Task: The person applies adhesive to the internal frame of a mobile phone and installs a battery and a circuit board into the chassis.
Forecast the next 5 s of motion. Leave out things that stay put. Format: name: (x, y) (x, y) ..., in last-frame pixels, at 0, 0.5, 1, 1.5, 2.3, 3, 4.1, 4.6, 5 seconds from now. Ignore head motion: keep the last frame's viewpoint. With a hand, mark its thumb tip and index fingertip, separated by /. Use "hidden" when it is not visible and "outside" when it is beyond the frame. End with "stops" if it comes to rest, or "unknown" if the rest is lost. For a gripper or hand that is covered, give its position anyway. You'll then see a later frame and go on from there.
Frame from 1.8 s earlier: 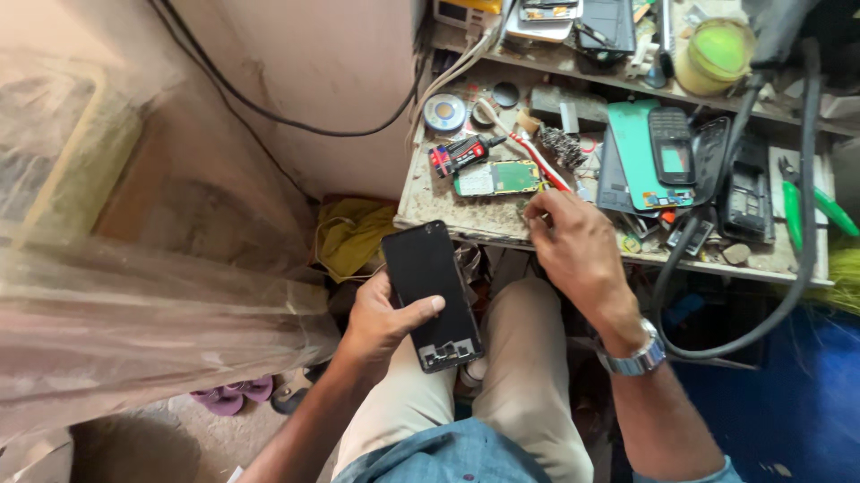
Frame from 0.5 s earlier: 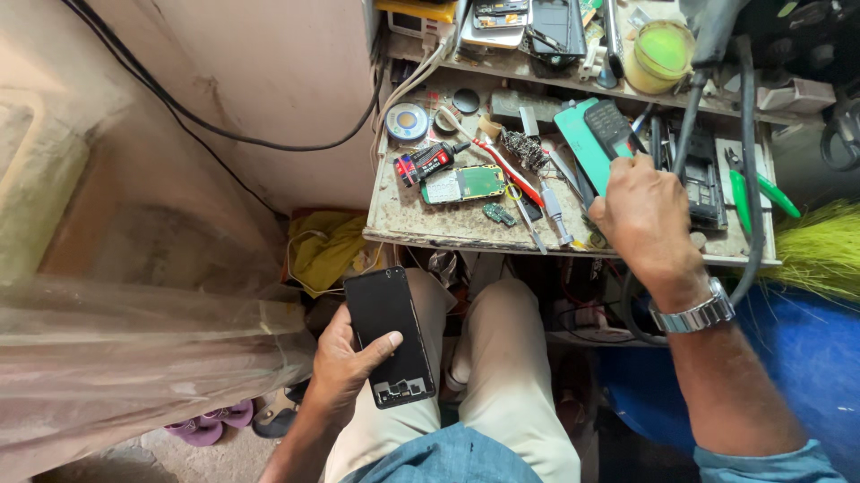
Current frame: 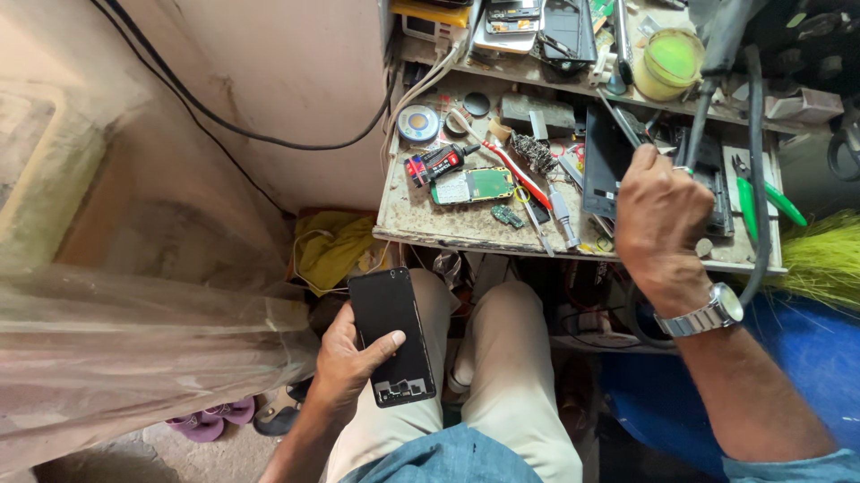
black phone chassis: (392, 337) (395, 335) (412, 332) (417, 332) (400, 325) (376, 336) (397, 353) stops
green-backed replacement phone screen: (623, 129) (597, 134) (640, 171) (695, 220) (608, 305) (564, 341) (616, 391) (609, 336) (597, 336)
left hand: (400, 337)/(389, 297) (389, 324)/(396, 295) (382, 317)/(401, 292) (385, 313)/(407, 292) (361, 305)/(387, 271) (332, 317)/(366, 289) (362, 334)/(393, 301) (354, 330)/(387, 298) (355, 333)/(391, 301)
right hand: (642, 170)/(650, 167) (652, 156)/(656, 129) (627, 133)/(634, 123) (701, 185)/(676, 172) (578, 327)/(567, 343) (584, 338)/(572, 356) (585, 386)/(584, 419) (575, 350)/(573, 369) (564, 341)/(561, 359)

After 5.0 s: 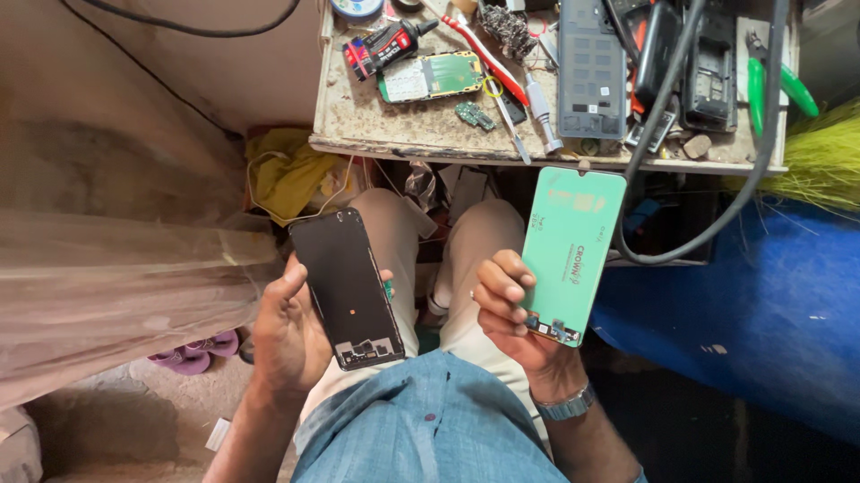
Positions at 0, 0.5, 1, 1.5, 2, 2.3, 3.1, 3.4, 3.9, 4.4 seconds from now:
black phone chassis: (347, 288) (344, 290) (345, 292) (346, 295) (337, 293) (317, 288) (404, 326) (413, 316) (411, 311) (410, 307)
green-backed replacement phone screen: (570, 255) (547, 252) (541, 262) (521, 241) (458, 258) (478, 254) (490, 253) (479, 243) (473, 233) (472, 229)
left hand: (295, 267)/(340, 230) (296, 268)/(338, 232) (298, 270)/(339, 235) (301, 273)/(342, 239) (289, 271)/(329, 239) (262, 268)/(308, 235) (359, 300)/(427, 261) (373, 288)/(439, 258) (371, 277)/(442, 256) (373, 270)/(437, 250)
right hand: (534, 263)/(531, 283) (540, 262)/(495, 255) (593, 251)/(496, 242) (501, 268)/(537, 229) (454, 288)/(474, 237) (469, 298)/(463, 236) (529, 224)/(452, 233) (501, 214)/(456, 213) (496, 199)/(440, 212) (497, 197)/(443, 206)

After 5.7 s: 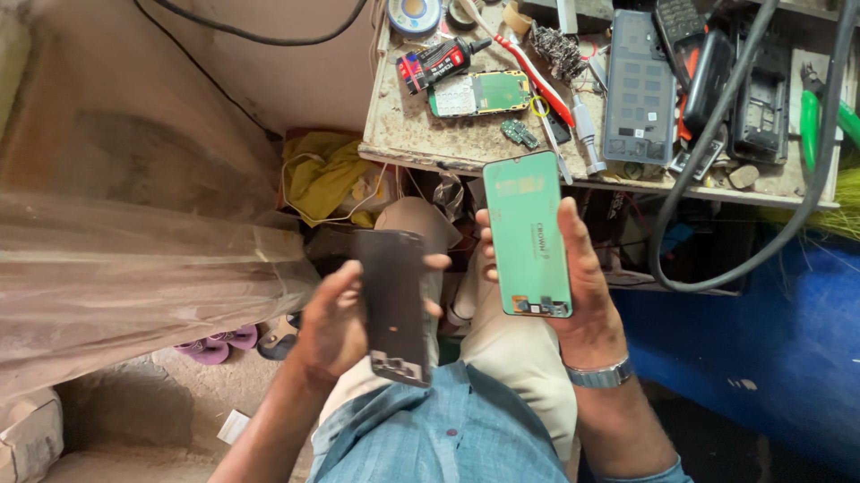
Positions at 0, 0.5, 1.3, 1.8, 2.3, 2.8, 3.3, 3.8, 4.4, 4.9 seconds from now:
black phone chassis: (394, 307) (338, 300) (298, 293) (295, 299) (315, 301) (357, 312) (388, 317) (461, 311) (447, 307) (379, 302)
green-backed replacement phone screen: (528, 235) (563, 253) (464, 235) (530, 248) (530, 244) (525, 243) (522, 233) (538, 207) (542, 211) (541, 216)
left hand: (348, 260)/(413, 249) (281, 265)/(342, 247) (229, 264)/(297, 236) (224, 273)/(293, 241) (248, 269)/(320, 247) (296, 284)/(368, 261) (345, 289)/(406, 263) (433, 280)/(496, 250) (397, 277)/(467, 226) (314, 270)/(390, 220)
right hand: (577, 202)/(492, 211) (637, 231)/(516, 237) (458, 265)/(473, 209) (612, 225)/(477, 217) (612, 220)/(480, 212) (600, 216)/(480, 208) (589, 209)/(481, 198) (589, 189)/(505, 173) (605, 182)/(497, 173) (609, 188)/(498, 182)

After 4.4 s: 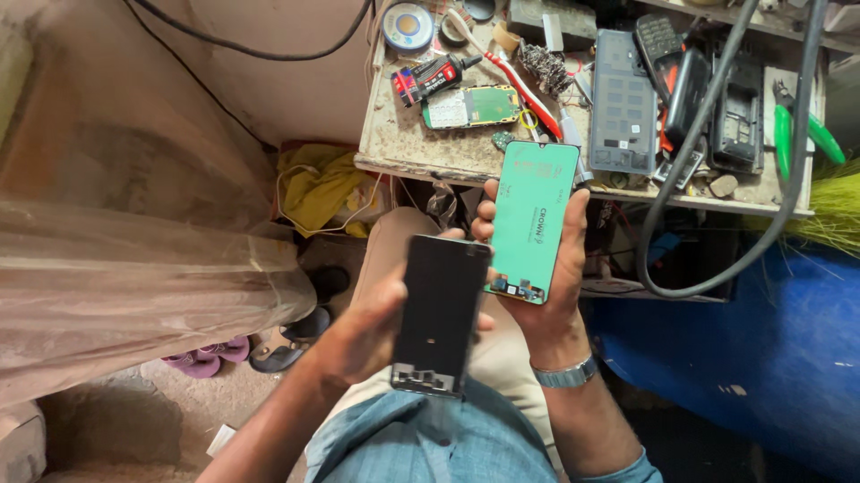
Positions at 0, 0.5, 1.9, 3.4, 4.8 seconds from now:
black phone chassis: (439, 315) (372, 310) (372, 310) (312, 289) (324, 304)
green-backed replacement phone screen: (532, 221) (531, 226) (526, 232) (517, 267) (554, 330)
left hand: (390, 285)/(459, 236) (309, 278)/(384, 230) (310, 278)/(391, 245) (219, 267)/(321, 217) (246, 280)/(335, 240)
right hand: (592, 194)/(489, 185) (597, 200)/(490, 193) (588, 204)/(484, 199) (526, 294)/(513, 258) (609, 293)/(525, 292)

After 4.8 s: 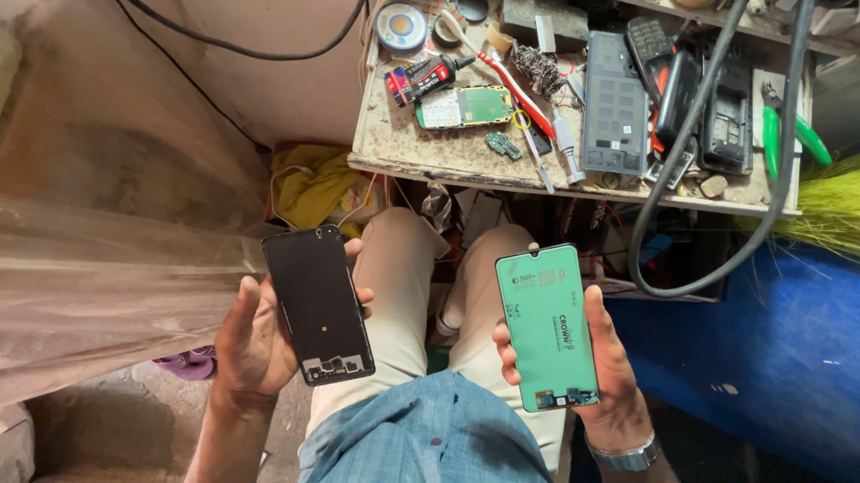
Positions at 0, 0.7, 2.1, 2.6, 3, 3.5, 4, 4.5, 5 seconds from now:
black phone chassis: (318, 305) (326, 304) (378, 294) (378, 292) (378, 286) (376, 288) (380, 284) (377, 288) (373, 289)
green-backed replacement phone screen: (548, 327) (539, 271) (450, 282) (431, 285) (457, 275) (449, 278) (435, 285) (425, 287) (422, 284)
left hand: (239, 282)/(328, 241) (249, 276)/(337, 241) (313, 247)/(394, 237) (324, 251)/(380, 229) (323, 252)/(373, 222) (324, 264)/(358, 211) (339, 265)/(364, 212) (343, 268)/(370, 212) (339, 272)/(389, 230)
right hand: (602, 290)/(519, 291) (591, 237)/(515, 232) (466, 283)/(457, 251) (447, 283)/(438, 254) (473, 270)/(464, 242) (467, 273)/(455, 243) (451, 276)/(436, 245) (444, 281)/(430, 250) (439, 280)/(430, 249)

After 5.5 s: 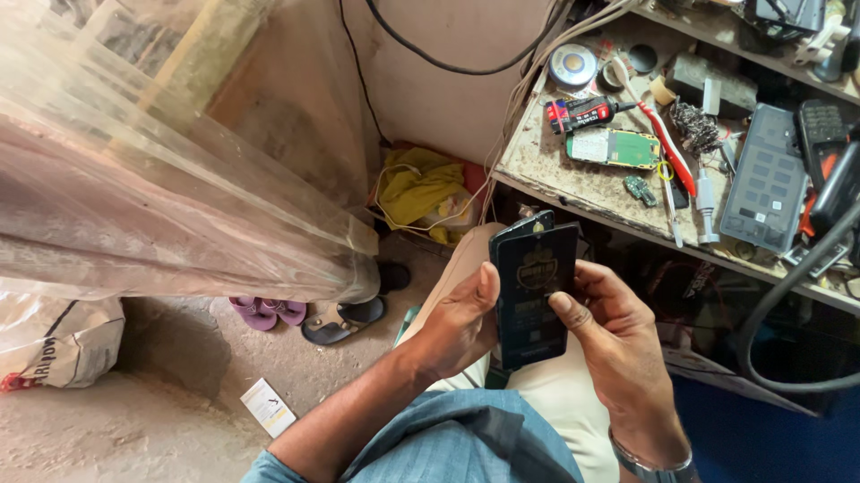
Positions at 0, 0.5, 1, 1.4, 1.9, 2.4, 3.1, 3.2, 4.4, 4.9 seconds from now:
black phone chassis: (499, 275) (500, 269) (506, 265) (523, 291) (522, 309) (518, 320) (520, 343) (520, 345) (520, 356) (516, 356)
green-backed replacement phone screen: (535, 295) (534, 299) (535, 302) (533, 304) (525, 310) (518, 320) (520, 343) (520, 345) (520, 357) (516, 357)
left hand: (482, 265)/(538, 270) (488, 274)/(534, 262) (489, 279)/(540, 271) (502, 286)/(537, 264) (503, 289)/(547, 265) (496, 298)/(528, 279) (512, 308)/(522, 307) (514, 312)/(521, 310) (516, 318)/(514, 313) (515, 322)/(514, 314)
right hand: (557, 300)/(557, 265) (558, 303)/(557, 270) (557, 306)/(558, 271) (550, 309)/(572, 275) (544, 316)/(576, 270) (559, 306)/(550, 290) (560, 303)/(551, 278) (559, 307)/(551, 283) (561, 317)/(550, 295) (559, 318)/(549, 297)

